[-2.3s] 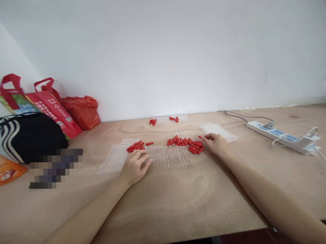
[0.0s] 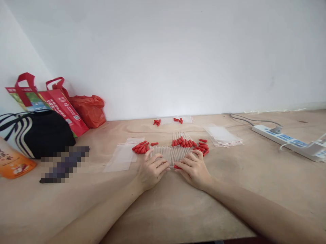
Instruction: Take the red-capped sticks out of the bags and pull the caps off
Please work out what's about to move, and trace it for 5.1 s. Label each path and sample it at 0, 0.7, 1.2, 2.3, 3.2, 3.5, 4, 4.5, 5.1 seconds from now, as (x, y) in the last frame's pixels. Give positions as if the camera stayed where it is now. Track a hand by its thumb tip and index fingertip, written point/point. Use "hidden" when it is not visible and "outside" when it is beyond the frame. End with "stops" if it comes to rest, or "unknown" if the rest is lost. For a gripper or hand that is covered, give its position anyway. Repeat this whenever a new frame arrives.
red cap: (177, 167) (181, 169) (202, 141) (203, 140) hidden hidden hidden hidden hidden
thin pale stick: (169, 167) (166, 168) (151, 148) hidden hidden hidden hidden hidden hidden
red cap: hidden hidden hidden hidden (186, 137) (185, 157) (181, 166) (180, 172) (193, 160)
thin pale stick: hidden hidden hidden hidden hidden (171, 156) (171, 166) (172, 171) (160, 162)
left hand: (168, 166)/(171, 166) (162, 166)/(163, 168) (149, 153)/(154, 148) (158, 159)/(157, 154) (153, 165)/(154, 153) (162, 164)/(164, 152) (170, 165)/(172, 166) (170, 168)/(170, 172) (158, 164)/(160, 163)
right hand: (177, 168)/(175, 166) (184, 168)/(181, 169) (203, 144)/(201, 140) (205, 137)/(206, 140) (183, 136)/(185, 140) (188, 158)/(189, 158) (180, 168)/(181, 165) (182, 172)/(183, 173) (194, 160)/(193, 162)

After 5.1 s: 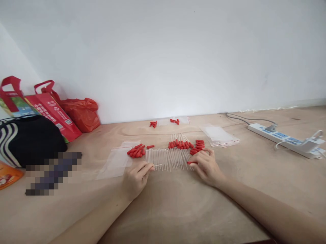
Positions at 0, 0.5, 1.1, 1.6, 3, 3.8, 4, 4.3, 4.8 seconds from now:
red cap: (190, 163) (204, 137) (200, 142) hidden hidden hidden hidden hidden hidden
thin pale stick: (155, 166) (147, 153) hidden hidden hidden hidden hidden hidden hidden
red cap: hidden hidden hidden (191, 144) (175, 169) (190, 157) (196, 143) (202, 139) (200, 142)
thin pale stick: hidden hidden hidden hidden (165, 169) (155, 164) (150, 152) (151, 156) hidden
left hand: (153, 168)/(156, 167) (146, 155)/(151, 151) (152, 159)/(155, 157) (157, 169)/(156, 157) (165, 170)/(166, 171) (151, 166)/(156, 163) (149, 159)/(154, 150) (151, 157)/(154, 155) (158, 163)/(158, 161)
right hand: (191, 163)/(190, 164) (206, 139)/(207, 138) (202, 140)/(203, 142) (190, 143)/(190, 146) (177, 174)/(174, 168) (193, 158)/(189, 157) (200, 146)/(195, 143) (204, 142)/(205, 142) (204, 142)/(202, 142)

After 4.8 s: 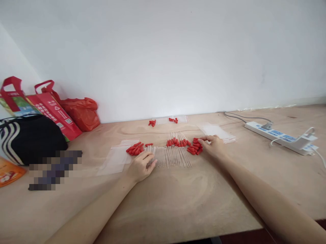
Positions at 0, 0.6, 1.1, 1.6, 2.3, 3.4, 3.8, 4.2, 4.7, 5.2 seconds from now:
red cap: hidden hidden (185, 142) (182, 150) (175, 165) (191, 141) (196, 139) stops
thin pale stick: hidden hidden hidden hidden (165, 166) (150, 148) (150, 152) hidden hidden hidden
left hand: (155, 160)/(156, 158) (154, 169)/(160, 157) (155, 170)/(156, 155) (154, 170)/(156, 154) (162, 167)/(166, 166) (148, 154)/(152, 146) (149, 153)/(153, 154) (157, 158)/(158, 154) stops
right hand: (200, 140)/(199, 140) (201, 138)/(200, 140) (189, 140)/(189, 141) unknown

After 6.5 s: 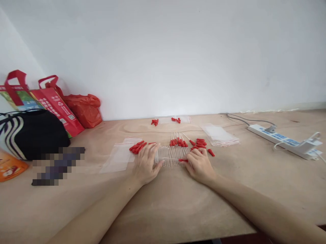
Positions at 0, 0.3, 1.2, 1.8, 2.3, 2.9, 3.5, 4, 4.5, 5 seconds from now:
red cap: (183, 161) (177, 164) (177, 170) (188, 156) (211, 138) (208, 146) hidden hidden hidden hidden
thin pale stick: (170, 159) (169, 165) (169, 170) (161, 157) (157, 148) hidden hidden hidden hidden hidden
red cap: (193, 143) (193, 143) (193, 143) (193, 143) (193, 143) (193, 143) (193, 142) (183, 152) (178, 165) (178, 167)
thin pale stick: (186, 137) (186, 137) (186, 137) (186, 137) (186, 137) (186, 137) (187, 137) (170, 148) (170, 166) (170, 168)
left hand: (162, 160)/(161, 146) (169, 167)/(172, 164) (168, 167)/(168, 170) (157, 159)/(159, 158) (155, 152)/(161, 150) (164, 160)/(165, 156) (163, 160)/(162, 150) (162, 158)/(161, 143) (168, 165)/(170, 167) (168, 166)/(170, 169)
right hand: (183, 159)/(185, 161) (180, 165)/(180, 166) (182, 171)/(179, 172) (192, 158)/(188, 157) (212, 139)/(214, 141) (210, 142)/(212, 150) (191, 141)/(195, 140) (183, 151)/(184, 152) (178, 166)/(177, 164) (181, 168)/(180, 170)

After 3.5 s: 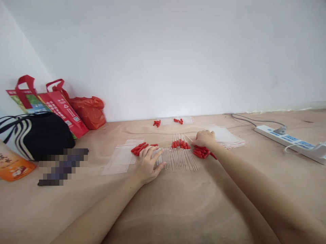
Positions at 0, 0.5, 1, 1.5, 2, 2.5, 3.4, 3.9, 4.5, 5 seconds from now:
red cap: (195, 144) (184, 154) (179, 169) (179, 171) (181, 173) (213, 142) hidden hidden hidden hidden
thin pale stick: (189, 138) (171, 150) (170, 169) (171, 172) (173, 173) (156, 151) hidden hidden hidden hidden
red cap: hidden hidden hidden hidden hidden hidden hidden (185, 143) (186, 166) (180, 168)
thin pale stick: hidden hidden hidden hidden hidden hidden hidden (181, 138) (174, 166) (172, 169)
left hand: (164, 162)/(164, 152) (163, 161)/(162, 145) (170, 167)/(171, 170) (170, 169)/(171, 172) (168, 169)/(171, 172) (155, 155)/(160, 146) (169, 163)/(170, 157) (164, 164)/(163, 152) (171, 167)/(174, 161) (174, 169)/(175, 169)
right hand: (193, 143)/(197, 142) (185, 154)/(186, 154) (180, 169)/(179, 167) (183, 171)/(182, 173) (186, 172)/(184, 173) (215, 144)/(215, 141) (194, 145)/(193, 147) (184, 144)/(187, 147) (192, 167)/(187, 165) (182, 169)/(180, 168)

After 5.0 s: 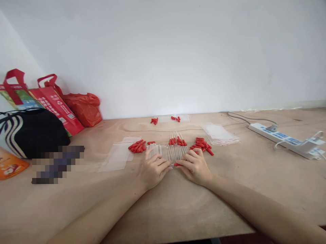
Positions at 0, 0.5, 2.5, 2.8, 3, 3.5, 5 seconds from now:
red cap: hidden hidden (184, 143) (187, 138) (189, 135) (186, 160) (179, 171)
thin pale stick: hidden hidden (181, 136) (181, 130) (182, 126) (174, 157) (172, 170)
left hand: (171, 166)/(172, 165) (169, 168)/(167, 169) (172, 163)/(169, 152) (171, 165)/(171, 156) (168, 166)/(169, 155) (169, 164)/(171, 153) (171, 167)/(171, 171)
right hand: (178, 165)/(176, 164) (182, 170)/(182, 172) (181, 140)/(187, 142) unknown

